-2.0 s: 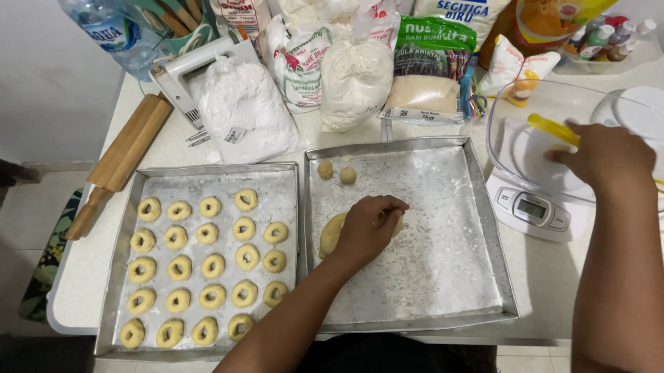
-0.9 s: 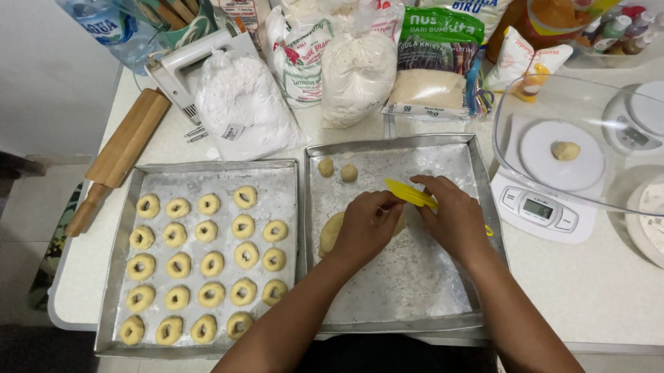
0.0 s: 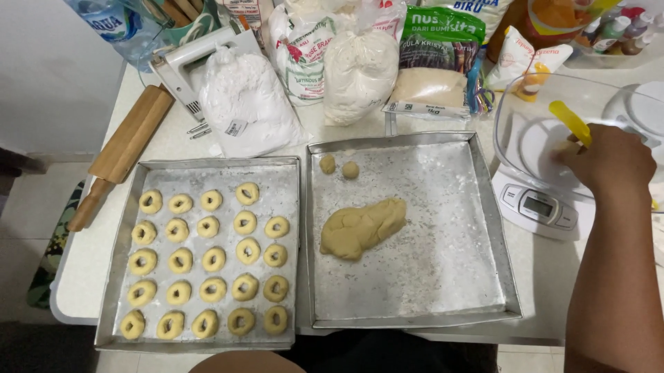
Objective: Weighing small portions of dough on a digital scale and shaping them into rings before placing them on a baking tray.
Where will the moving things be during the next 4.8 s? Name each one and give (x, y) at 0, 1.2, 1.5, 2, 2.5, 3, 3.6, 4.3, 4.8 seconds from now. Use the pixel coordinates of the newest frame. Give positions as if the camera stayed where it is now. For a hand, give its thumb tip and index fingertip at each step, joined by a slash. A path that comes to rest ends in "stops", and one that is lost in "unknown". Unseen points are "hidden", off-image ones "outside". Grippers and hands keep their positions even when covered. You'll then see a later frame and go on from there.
yellow plastic spatula: (583, 135) (459, 195) (444, 206) (430, 199) (436, 185) (462, 190) (589, 114) (428, 188) (429, 187)
small dough ball: (562, 152) (429, 185) (420, 191) (416, 192) (410, 192) (416, 197) (566, 149) stops
left hand: (490, 369)/(526, 348) (427, 193)/(427, 180) (417, 197)/(417, 195) (416, 195)/(413, 199) (415, 195)/(412, 184) (427, 203)/(416, 189) (397, 219)/(393, 208) (395, 214)/(391, 208) (393, 214)/(391, 208)
right hand: (558, 154)/(577, 151) (458, 205)/(464, 190) (444, 213)/(448, 205) (437, 212)/(435, 215) (436, 187)/(437, 184) (417, 194)/(421, 181) (563, 126)/(574, 130) (434, 198)/(423, 177) (437, 195)/(426, 179)

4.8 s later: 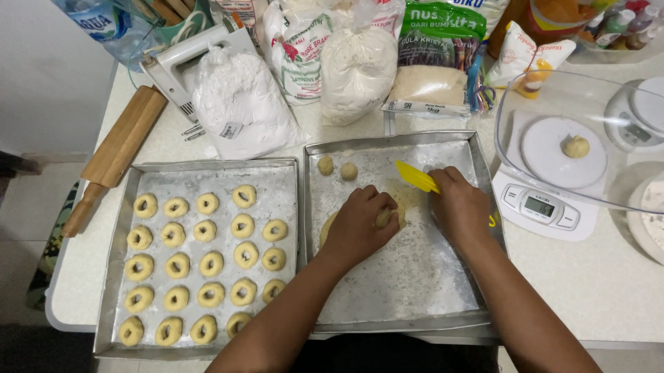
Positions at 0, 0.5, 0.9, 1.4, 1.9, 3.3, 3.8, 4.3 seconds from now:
yellow plastic spatula: (432, 186) (432, 185) (412, 201) (609, 113) (499, 111) (416, 223) (398, 210) (420, 203)
small dough ball: (576, 147) (576, 147) (576, 147) (576, 146) (469, 121) (376, 162) stops
left hand: (396, 216)/(393, 210) (396, 215)/(393, 209) (394, 216)/(391, 195) (395, 225)/(391, 211) (348, 194)/(351, 189) (402, 225)/(390, 219) (401, 222)/(391, 215) (397, 223)/(389, 214)
right hand: (439, 195)/(429, 179) (440, 196)/(429, 180) (399, 214)/(393, 210) (571, 138)/(595, 124) (468, 140)/(475, 118) (427, 241)/(421, 231) (413, 233)/(408, 217) (425, 212)/(422, 205)

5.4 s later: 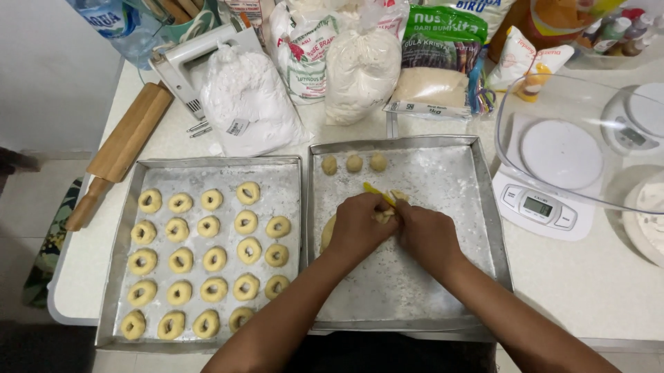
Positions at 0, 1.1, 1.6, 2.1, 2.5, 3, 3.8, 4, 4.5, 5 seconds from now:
yellow plastic spatula: (390, 201) (442, 209) (429, 178) (430, 187) (439, 196) (450, 183) (418, 229) (413, 228) (399, 207) (425, 191)
large lump of dough: (361, 227) (363, 232) (361, 231) (376, 234) (376, 234) (363, 234) (361, 227) stops
small dough ball: (399, 196) (399, 196) (407, 188) (399, 192) (391, 196) (434, 192) (447, 201) stops
left hand: (397, 218)/(388, 210) (390, 220)/(397, 198) (391, 219)/(391, 182) (397, 204)/(392, 181) (387, 197)/(384, 193) (404, 230)/(405, 201) (399, 227)/(396, 214) (397, 227)/(397, 213) (398, 222)/(393, 216) (394, 223)/(390, 215)
right hand: (403, 219)/(402, 215) (433, 217)/(433, 219) (415, 202)/(419, 181) (405, 198)/(405, 190) (400, 202)/(402, 193) (434, 196)/(438, 186) (424, 243)/(427, 253) (419, 243)/(422, 256) (406, 222)/(407, 231) (409, 209)/(416, 200)

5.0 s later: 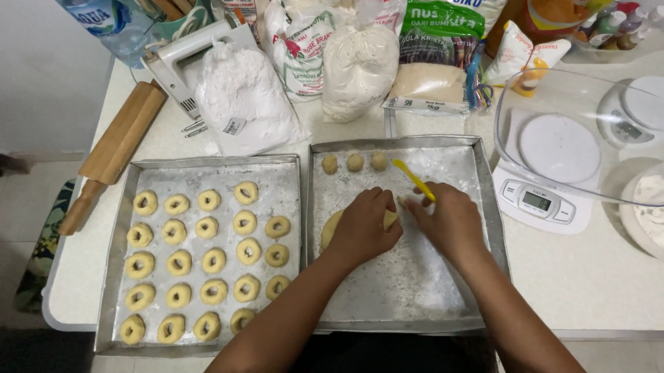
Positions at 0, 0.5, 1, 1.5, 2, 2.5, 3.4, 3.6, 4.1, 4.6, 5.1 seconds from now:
yellow plastic spatula: (424, 190) (460, 188) (449, 198) (459, 199) (461, 195) (463, 203) (578, 128) (594, 119) (429, 200) stops
large lump of dough: (359, 227) (361, 230) (378, 239) (378, 239) (378, 239) (378, 239) (378, 239) (369, 236) (367, 233) (368, 233) (377, 234)
small dough ball: (445, 200) (445, 201) (416, 202) (406, 197) (402, 198) (405, 195) (540, 137) (573, 140) (560, 145) stops
left hand: (394, 222)/(390, 214) (395, 226)/(397, 207) (416, 217)/(415, 191) (398, 203)/(400, 190) (398, 206)/(396, 192) (398, 203)/(396, 191) (398, 202)/(403, 181) (396, 204)/(403, 193) (403, 223)/(397, 208) (388, 219)/(394, 209) (400, 208)/(402, 197)
right hand: (409, 207)/(416, 198) (457, 211)/(454, 203) (418, 212)/(419, 197) (417, 202)/(415, 188) (408, 206)/(415, 195) (411, 198)/(424, 187) (525, 152)/(546, 137) (558, 150)/(588, 143) (424, 201)/(421, 186) (423, 202)/(421, 193) (421, 203)/(420, 194)

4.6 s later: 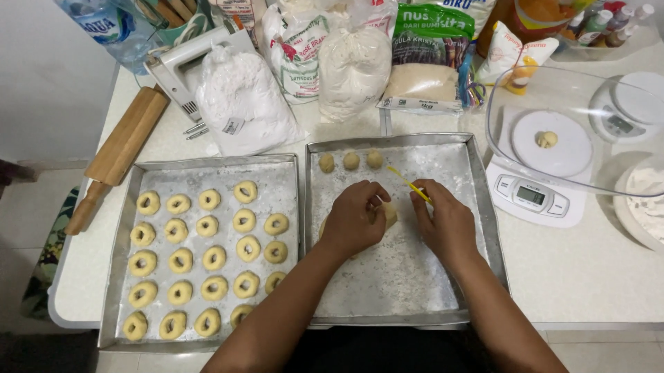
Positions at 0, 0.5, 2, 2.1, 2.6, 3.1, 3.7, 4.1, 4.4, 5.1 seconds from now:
yellow plastic spatula: (420, 193) (422, 193) (424, 201) (413, 215) (397, 212) (413, 202) (431, 173) (585, 121) (572, 121) (473, 161)
small dough ball: (546, 139) (546, 139) (546, 139) (546, 139) (546, 139) (546, 139) (546, 139) (551, 138) (544, 140) (422, 170)
left hand: (382, 213)/(387, 204) (392, 202)/(393, 191) (393, 221)/(385, 215) (394, 220)/(383, 213) (389, 220)/(385, 213) (392, 221)/(384, 212) (392, 220)/(384, 211) (393, 221)/(384, 212) (393, 220)/(383, 212) (401, 200)/(390, 173)
right hand: (414, 196)/(413, 188) (412, 197)/(411, 188) (439, 208)/(429, 203) (423, 225)/(417, 217) (414, 237)/(408, 217) (413, 208)/(413, 200) (429, 187)/(440, 169) (558, 139)/(572, 136) (538, 146)/(557, 142) (432, 165)/(436, 157)

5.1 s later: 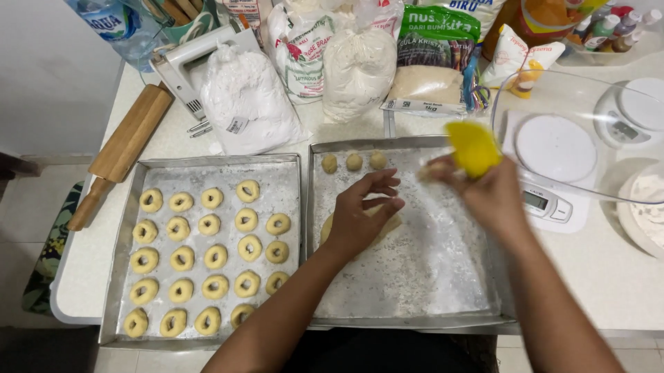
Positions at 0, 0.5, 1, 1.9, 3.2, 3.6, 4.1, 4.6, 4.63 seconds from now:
yellow plastic spatula: (478, 165) (423, 211) (442, 196) (397, 226) (419, 209) (427, 209) (419, 220) (427, 214) (426, 215)
small dough ball: (426, 173) (384, 189) (386, 188) (390, 180) (392, 192) (395, 192) (392, 198) stops
left hand: (404, 203)/(394, 175) (386, 189)/(381, 183) (388, 191)/(381, 182) (388, 191)/(384, 181) (385, 190)/(380, 189) (393, 196)/(388, 192) (386, 185)/(388, 190) stops
right hand: (436, 168)/(440, 160) (390, 199)/(387, 190) (397, 197)/(397, 181) (381, 214)/(385, 190) (388, 200)/(395, 181) (391, 201)/(400, 187) (384, 208)/(398, 184) (384, 207)/(393, 184) (384, 207)/(392, 184)

